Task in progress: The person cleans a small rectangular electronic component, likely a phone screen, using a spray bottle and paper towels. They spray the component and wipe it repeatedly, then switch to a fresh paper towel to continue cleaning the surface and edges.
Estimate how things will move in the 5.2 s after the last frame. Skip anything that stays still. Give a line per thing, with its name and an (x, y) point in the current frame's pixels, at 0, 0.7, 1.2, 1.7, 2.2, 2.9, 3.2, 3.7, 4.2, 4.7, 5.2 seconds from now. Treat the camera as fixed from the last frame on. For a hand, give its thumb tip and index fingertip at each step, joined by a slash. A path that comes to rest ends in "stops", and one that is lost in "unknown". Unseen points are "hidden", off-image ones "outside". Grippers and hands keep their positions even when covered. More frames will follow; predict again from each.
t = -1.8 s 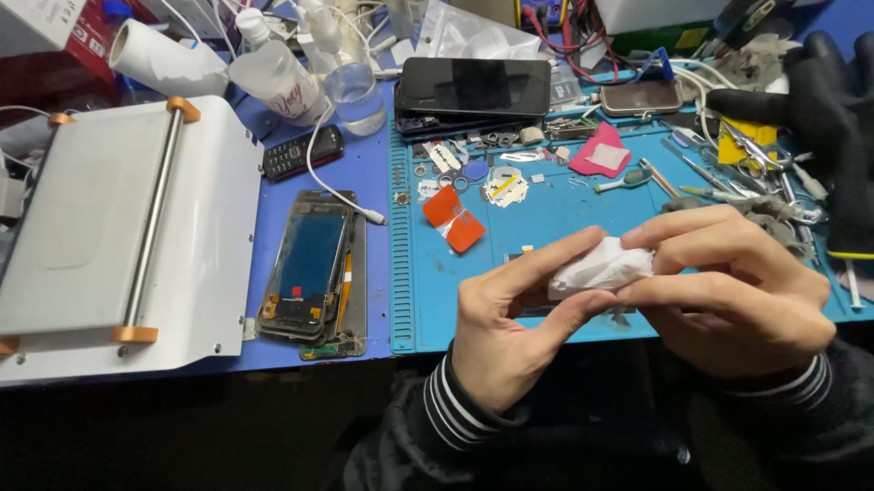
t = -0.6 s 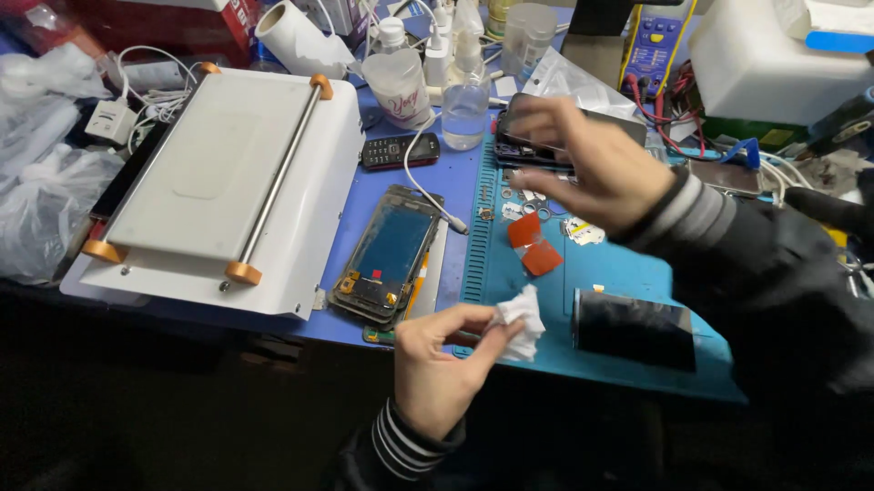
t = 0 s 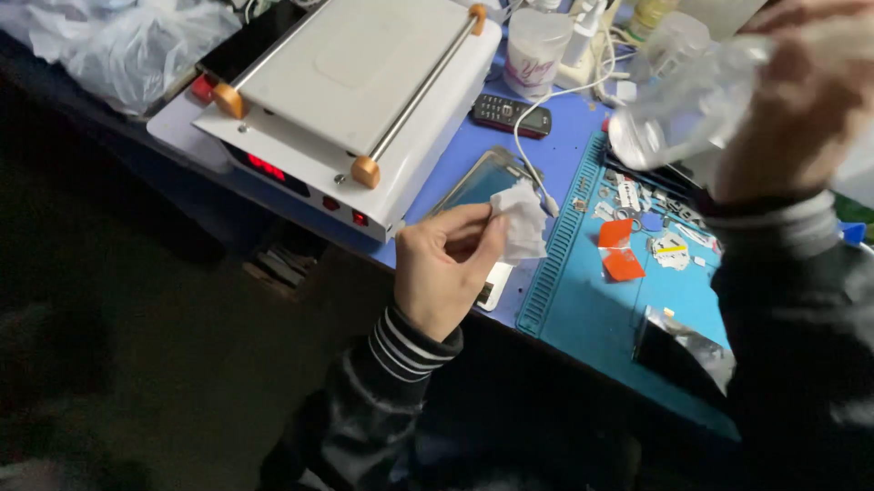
white paper towel: (520, 222) (545, 228) (547, 242) (574, 249) (695, 353) outside (815, 414) (744, 380) (742, 363) (723, 353) (714, 348)
clear spray bottle: (680, 109) (593, 357) (633, 97) (616, 78) (642, 95) (642, 95) hidden hidden hidden hidden hidden
left hand: (506, 223)/(507, 211) (529, 237)/(532, 226) (527, 247)/(534, 232) (553, 256)/(555, 244) (653, 355)/(659, 342) (718, 335)/(700, 334) (669, 316)/(658, 318) (705, 414)/(705, 317) (706, 433)/(698, 313) (699, 440)/(696, 310) (689, 451)/(698, 310)
right hand: (776, 43)/outside (620, 302)/(574, 323) (716, 7)/(711, 7) (610, 55)/(690, 7) (722, 364)/(709, 327) outside (830, 439)/(821, 398) (775, 419)/(735, 381) (779, 411)/(735, 366) (756, 395)/(718, 356) (745, 387)/(709, 352)

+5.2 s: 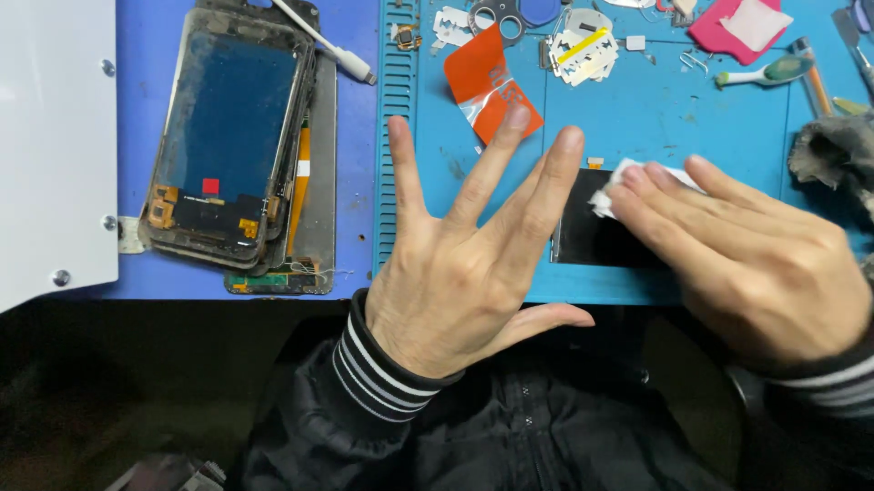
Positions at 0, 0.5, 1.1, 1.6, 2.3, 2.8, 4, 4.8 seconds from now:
white paper towel: (625, 184) (597, 215) (601, 176) (590, 174) (582, 202) (582, 207) (575, 219) (580, 257)
left hand: (607, 327)/(576, 151) (595, 321)/(570, 148) (595, 320)/(570, 147) (591, 318)/(563, 145) (598, 318)/(572, 145) (597, 318)/(574, 145) (603, 315)/(568, 149) (578, 321)/(580, 156)
right hand: (671, 237)/(618, 193) (648, 274)/(593, 227) (607, 248)/(558, 200) (605, 238)/(559, 189) (633, 267)/(567, 215) (633, 264)/(574, 215) (620, 281)/(561, 227) (634, 315)/(583, 260)

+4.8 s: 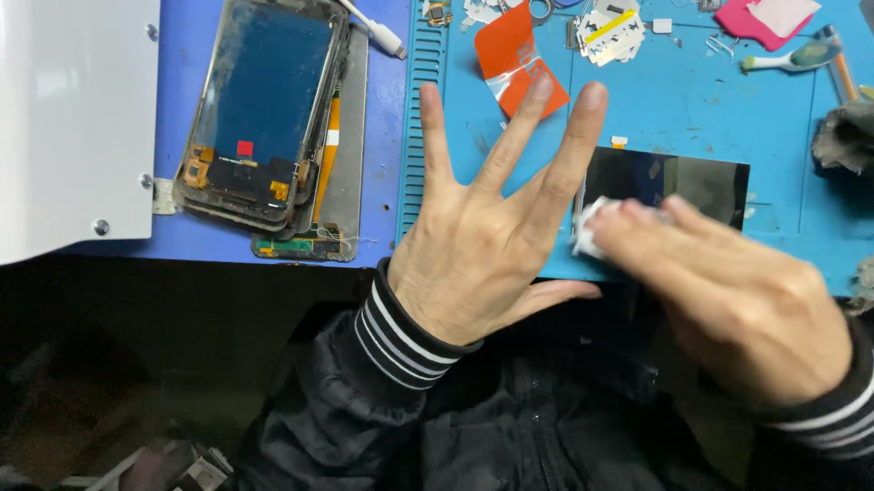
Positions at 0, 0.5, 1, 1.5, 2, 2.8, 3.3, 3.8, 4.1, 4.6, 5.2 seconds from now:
white paper towel: (598, 225) (594, 232) (590, 246) (699, 212) (648, 224) (669, 232) (673, 227) (687, 210) (716, 194) (675, 225) (699, 190)
left hand: (591, 299)/(603, 123) (596, 302)/(607, 127) (610, 291)/(598, 123) (588, 301)/(598, 122) (592, 302)/(604, 123) (612, 299)/(622, 120) (640, 294)/(647, 124) (633, 297)/(653, 126) (627, 295)/(663, 123) (644, 311)/(659, 135) (642, 315)/(661, 138)
right hand: (650, 282)/(601, 228) (646, 286)/(599, 237) (643, 291)/(587, 254) (730, 239)/(710, 212) (710, 287)/(643, 235) (709, 289)/(671, 237) (699, 294)/(659, 238) (709, 283)/(673, 217) (746, 277)/(703, 207) (677, 303)/(664, 232) (714, 259)/(685, 197)

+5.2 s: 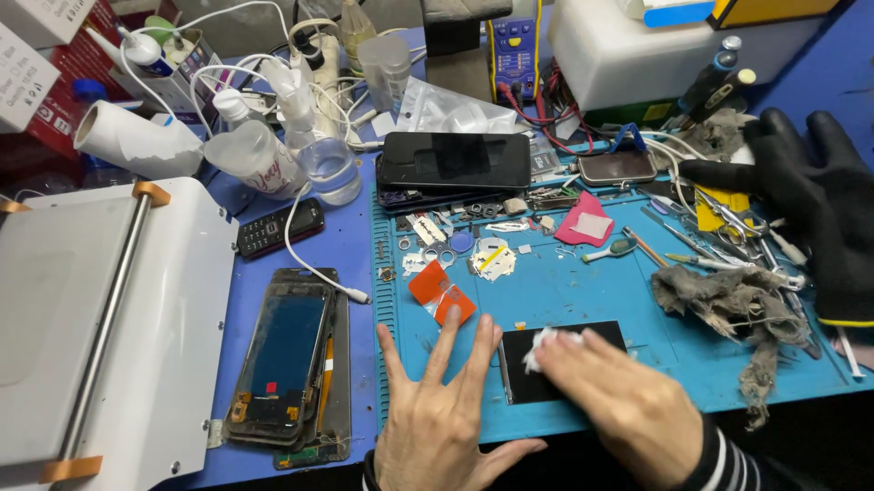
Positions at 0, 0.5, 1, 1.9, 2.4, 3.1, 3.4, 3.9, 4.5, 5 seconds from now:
white paper towel: (546, 346) (580, 346) (585, 363) (613, 351) (626, 408) (615, 379) (609, 365) (604, 374) (577, 344) (545, 345)
black rectangular phone screen panel: (564, 361) (564, 361) (564, 361) (564, 361) (564, 361) (563, 382) (563, 387) (564, 388) (555, 393) (545, 392)
left hand: (552, 444)/(493, 326) (546, 437)/(497, 322) (551, 440)/(499, 325) (553, 440)/(500, 324) (561, 435)/(508, 327) (605, 428)/(557, 329) (603, 426)/(548, 337) (600, 427)/(547, 333) (593, 422)/(538, 333) (566, 432)/(480, 329)
right hand: (580, 389)/(539, 353) (614, 389)/(572, 352) (610, 404)/(576, 369) (645, 396)/(606, 352) (690, 452)/(632, 404) (651, 428)/(611, 384) (648, 411)/(603, 366) (653, 418)/(602, 375) (614, 383)/(575, 349) (588, 386)/(540, 348)

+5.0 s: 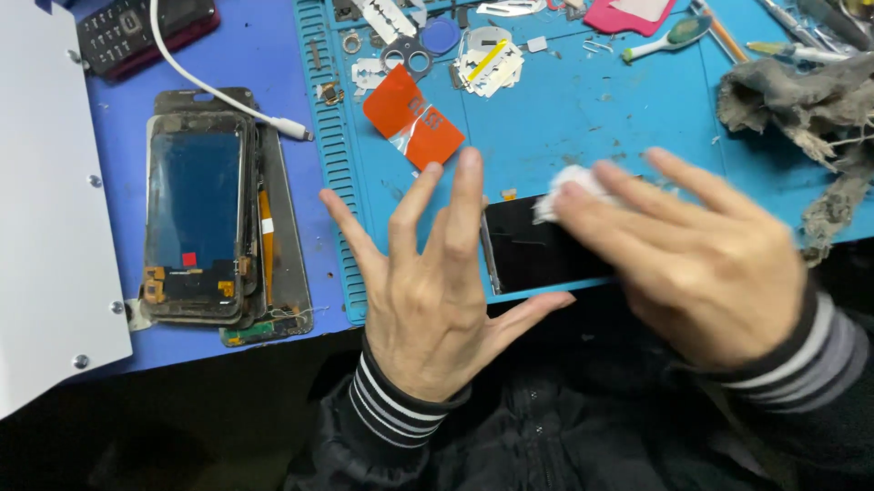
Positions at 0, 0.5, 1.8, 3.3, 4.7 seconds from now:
white paper towel: (567, 190) (513, 212) (770, 235) (634, 119) (674, 81)
black rectangular phone screen panel: (553, 241) (564, 238) (625, 247) (630, 260) (550, 234)
left hand: (578, 293)/(472, 176) (566, 303)/(478, 179) (583, 269)/(548, 191) (526, 199)/(631, 154) (468, 152)/(646, 161)
right hand: (623, 244)/(559, 196) (542, 264)/(495, 227) (826, 221)/(816, 192) (675, 135)/(686, 93) (738, 43)/(753, 17)

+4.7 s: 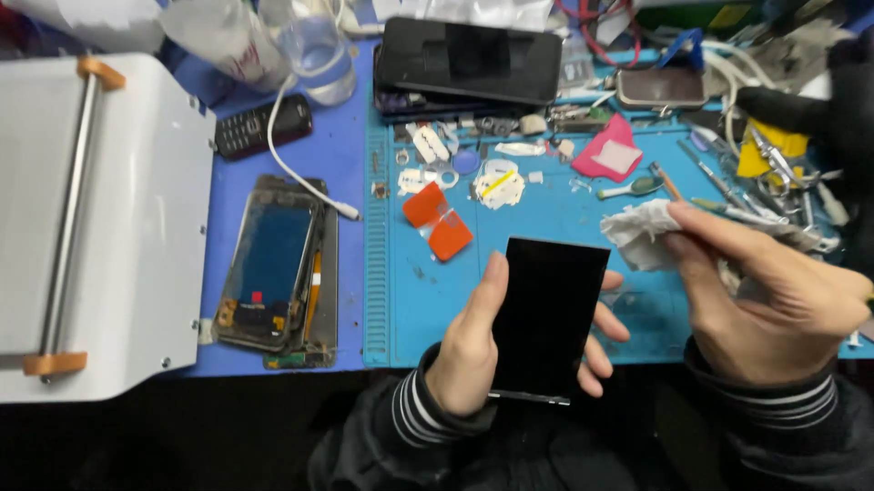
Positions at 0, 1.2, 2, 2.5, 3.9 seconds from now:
white paper towel: (642, 233) (663, 241) (557, 310) (553, 268) (669, 312)
black rectangular phone screen panel: (549, 321) (502, 286) (494, 275) (531, 314) (531, 312)
left hand: (499, 256)/(621, 282) (436, 234)/(537, 225) (436, 253)/(454, 220) (485, 284)/(482, 256) (481, 328)/(477, 296)
right hand: (682, 217)/(688, 205) (696, 226)/(703, 212) (587, 333)/(574, 306) (578, 285)/(564, 263) (663, 302)/(641, 335)

